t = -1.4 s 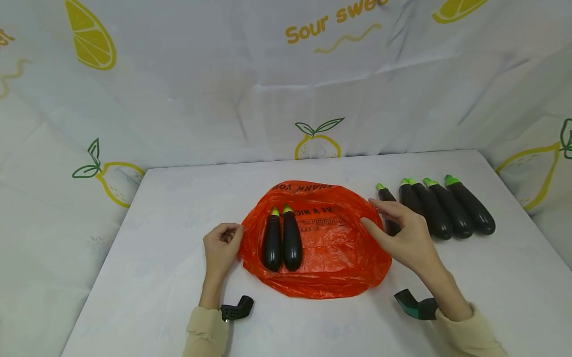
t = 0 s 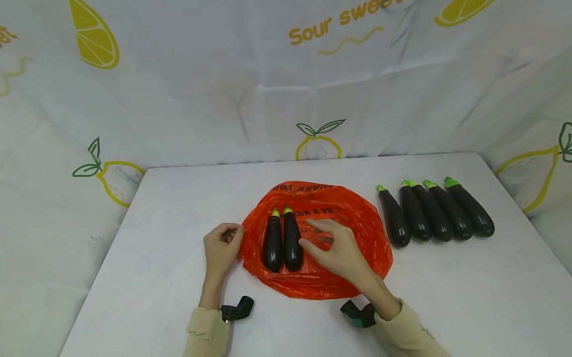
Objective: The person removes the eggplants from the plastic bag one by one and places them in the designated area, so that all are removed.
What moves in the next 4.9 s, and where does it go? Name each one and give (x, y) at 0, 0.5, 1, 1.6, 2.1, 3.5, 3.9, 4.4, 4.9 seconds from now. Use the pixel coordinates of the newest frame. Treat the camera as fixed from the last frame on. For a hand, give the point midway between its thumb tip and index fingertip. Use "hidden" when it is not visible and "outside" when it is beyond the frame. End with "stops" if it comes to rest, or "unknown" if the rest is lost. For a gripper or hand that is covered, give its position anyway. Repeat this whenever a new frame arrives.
dark purple eggplant with green stem: (292, 240) (292, 240) (292, 240) (295, 239) (301, 240) (325, 247) (341, 252) (359, 257) (383, 261)
right hand: (309, 234) (298, 238) (296, 240) (302, 239) (309, 241) (334, 251) (349, 257) (366, 263) (394, 269)

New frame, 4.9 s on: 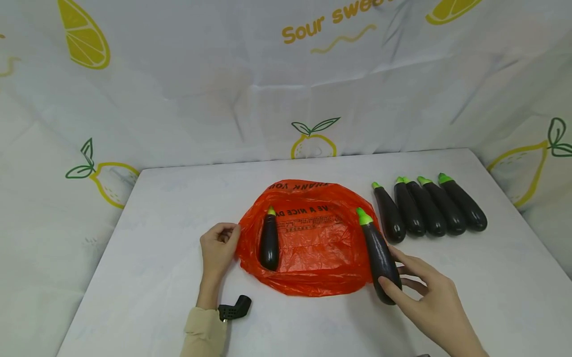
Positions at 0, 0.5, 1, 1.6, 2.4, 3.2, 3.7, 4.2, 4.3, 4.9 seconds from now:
dark purple eggplant with green stem: (379, 257) (397, 257) (415, 267) (429, 286) (424, 285) (422, 279) (421, 276) stops
right hand: (389, 265) (408, 267) (428, 277) (443, 291) (436, 292) (437, 285) (435, 280) (435, 278) (435, 277) (428, 266)

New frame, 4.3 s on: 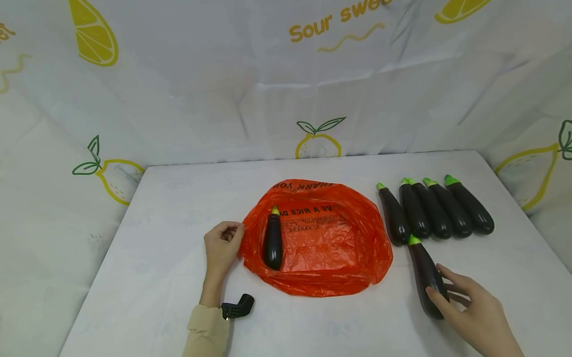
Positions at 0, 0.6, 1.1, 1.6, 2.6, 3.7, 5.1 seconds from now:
right hand: (440, 280) (433, 268) (401, 257) (370, 243) (301, 230) (278, 241) (288, 241)

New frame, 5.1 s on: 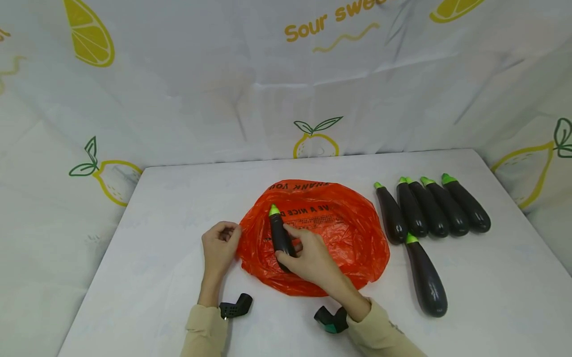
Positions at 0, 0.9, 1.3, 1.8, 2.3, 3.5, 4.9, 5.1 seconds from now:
dark purple eggplant with green stem: (282, 240) (291, 242) (299, 245) (310, 251) (328, 256) (374, 265) (458, 277) (458, 280)
right hand: (286, 241) (296, 246) (303, 251) (314, 258) (333, 263) (381, 274) (470, 283) (470, 288)

